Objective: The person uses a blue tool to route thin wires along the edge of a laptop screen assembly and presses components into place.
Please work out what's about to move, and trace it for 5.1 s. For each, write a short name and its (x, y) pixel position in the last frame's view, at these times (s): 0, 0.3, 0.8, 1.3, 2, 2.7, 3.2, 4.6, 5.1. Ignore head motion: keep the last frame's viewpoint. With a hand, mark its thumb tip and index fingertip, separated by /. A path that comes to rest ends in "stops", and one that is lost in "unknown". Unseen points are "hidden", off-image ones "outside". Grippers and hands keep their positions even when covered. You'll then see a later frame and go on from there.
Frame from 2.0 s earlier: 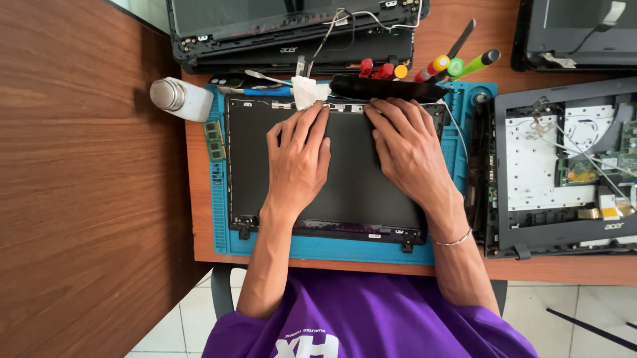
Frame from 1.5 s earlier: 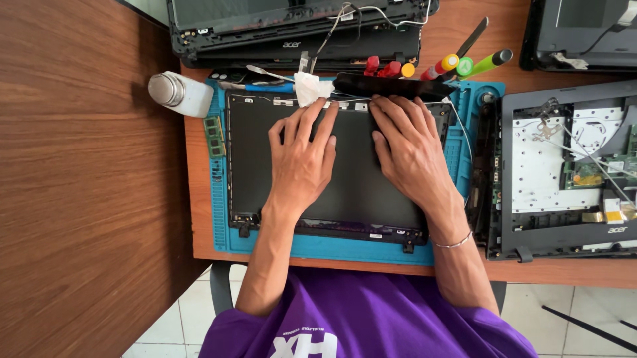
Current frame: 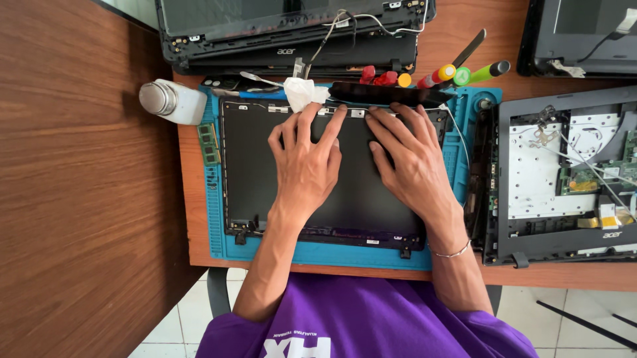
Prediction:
thin white antenna wire: (453, 121) (454, 121) (457, 121) (456, 126) (463, 149) (413, 138) (416, 193) (413, 172) (414, 164)
left hand: (332, 144)/(343, 108) (333, 145)/(348, 110) (337, 148)/(355, 110) (340, 142)/(356, 111) (339, 142)/(368, 110) (340, 144)/(371, 113) (338, 143)/(371, 114) (364, 152)/(388, 116) (369, 150)/(389, 113)
right hand: (374, 146)/(370, 116) (374, 145)/(369, 116) (376, 146)/(370, 120) (390, 140)/(386, 120) (392, 138)/(394, 116) (403, 136)/(402, 119) (410, 149)/(408, 141) (418, 137)/(423, 117) (436, 124)/(440, 106)

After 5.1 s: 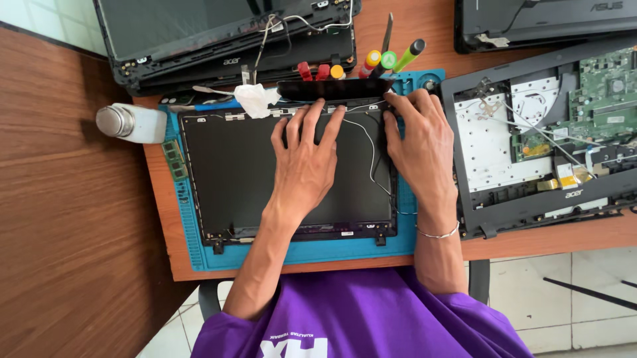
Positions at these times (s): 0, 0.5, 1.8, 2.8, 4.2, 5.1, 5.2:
left hand: (331, 147)/(341, 109) (354, 155)/(364, 120) (363, 160)/(369, 126) (364, 154)/(368, 122) (364, 155)/(368, 122) (363, 155)/(363, 120) (363, 155)/(362, 119)
right hand: (387, 113)/(388, 94) (394, 104)/(393, 90) (398, 103)/(399, 99) (387, 107)/(394, 103) (400, 103)/(400, 94) (389, 98)/(398, 99) (389, 99)/(398, 100)

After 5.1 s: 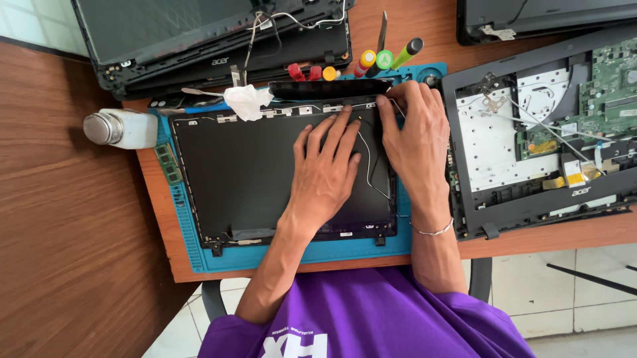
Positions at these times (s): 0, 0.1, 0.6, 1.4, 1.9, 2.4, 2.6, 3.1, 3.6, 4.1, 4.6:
thin white antenna wire: (369, 164) (370, 164) (369, 165) (369, 165) (367, 166) (365, 169) (364, 171) (364, 176) (398, 216) stops
left hand: (357, 157)/(356, 121) (357, 157)/(354, 121) (354, 155)/(354, 125) (360, 153)/(357, 127) (353, 149)/(351, 123) (355, 151)/(355, 129) (354, 152)/(355, 129) (356, 151)/(355, 127) (361, 145)/(360, 120) (363, 143)/(362, 121) (359, 137)/(359, 117)

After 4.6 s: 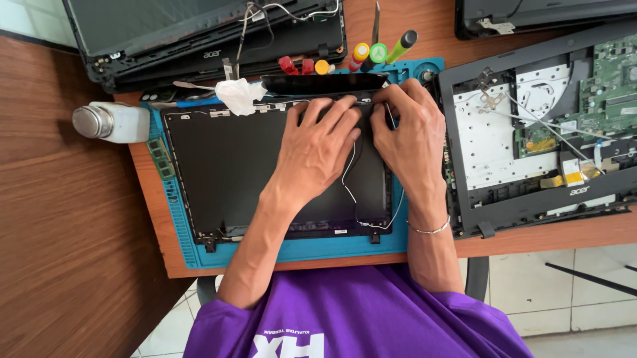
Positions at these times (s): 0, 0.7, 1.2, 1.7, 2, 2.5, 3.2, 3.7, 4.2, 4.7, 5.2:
left hand: (355, 134)/(356, 113) (356, 145)/(349, 130) (355, 147)/(345, 137) (360, 150)/(349, 135) (363, 148)/(350, 131) (363, 149)/(350, 130) (369, 149)/(356, 130) (360, 144)/(351, 128) (363, 145)/(351, 126) (360, 143)/(351, 127) (347, 142)/(344, 128)
right hand: (380, 103)/(379, 101) (377, 94)/(381, 95) (378, 91)/(383, 92) (377, 92)/(384, 94) (375, 93)/(383, 95) (374, 92)/(383, 95) (373, 96)/(379, 94) (374, 100)/(373, 97) (378, 102)/(370, 99) (381, 102)/(367, 96) (382, 107)/(364, 101)

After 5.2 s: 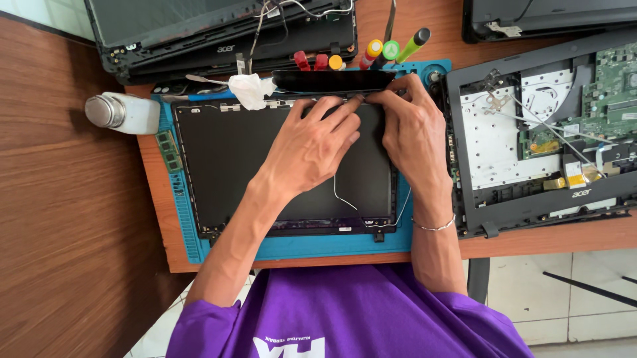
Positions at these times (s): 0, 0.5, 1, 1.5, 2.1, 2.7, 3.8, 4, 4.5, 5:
thin white antenna wire: (403, 209) (403, 203) (402, 204) (404, 207) (403, 213) (396, 228) (404, 222) (406, 220) (397, 218) (395, 216)
left hand: (355, 138)/(351, 124) (360, 145)/(349, 128) (363, 144)/(351, 128) (365, 144)/(354, 126) (369, 148)/(358, 124) (365, 153)/(352, 133) (380, 140)/(376, 95) (380, 136)/(377, 93) (381, 136)/(376, 92) (387, 132)/(385, 88)
right hand: (390, 104)/(372, 97) (384, 102)/(382, 91) (387, 90)/(388, 87) (389, 86)/(391, 83) (391, 91)/(388, 87) (399, 108)/(385, 99) (403, 118)/(401, 103) (403, 115)/(404, 101) (401, 105)/(404, 98) (399, 105)/(403, 95)

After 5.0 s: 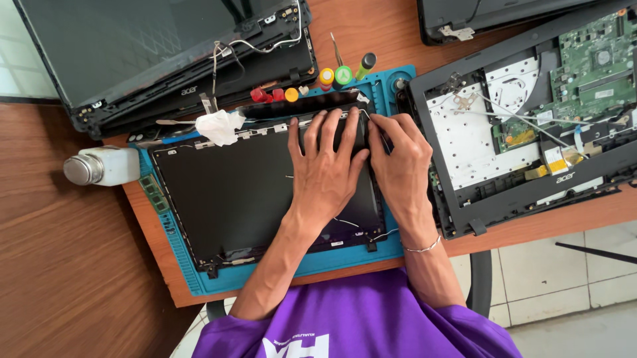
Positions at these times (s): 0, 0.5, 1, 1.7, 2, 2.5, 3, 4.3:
left hand: (365, 151)/(355, 111) (366, 152)/(363, 115) (363, 150)/(360, 113) (364, 145)/(362, 113) (364, 141)/(363, 111) (362, 142)/(364, 109) (364, 142)/(368, 111) (360, 149)/(357, 113)

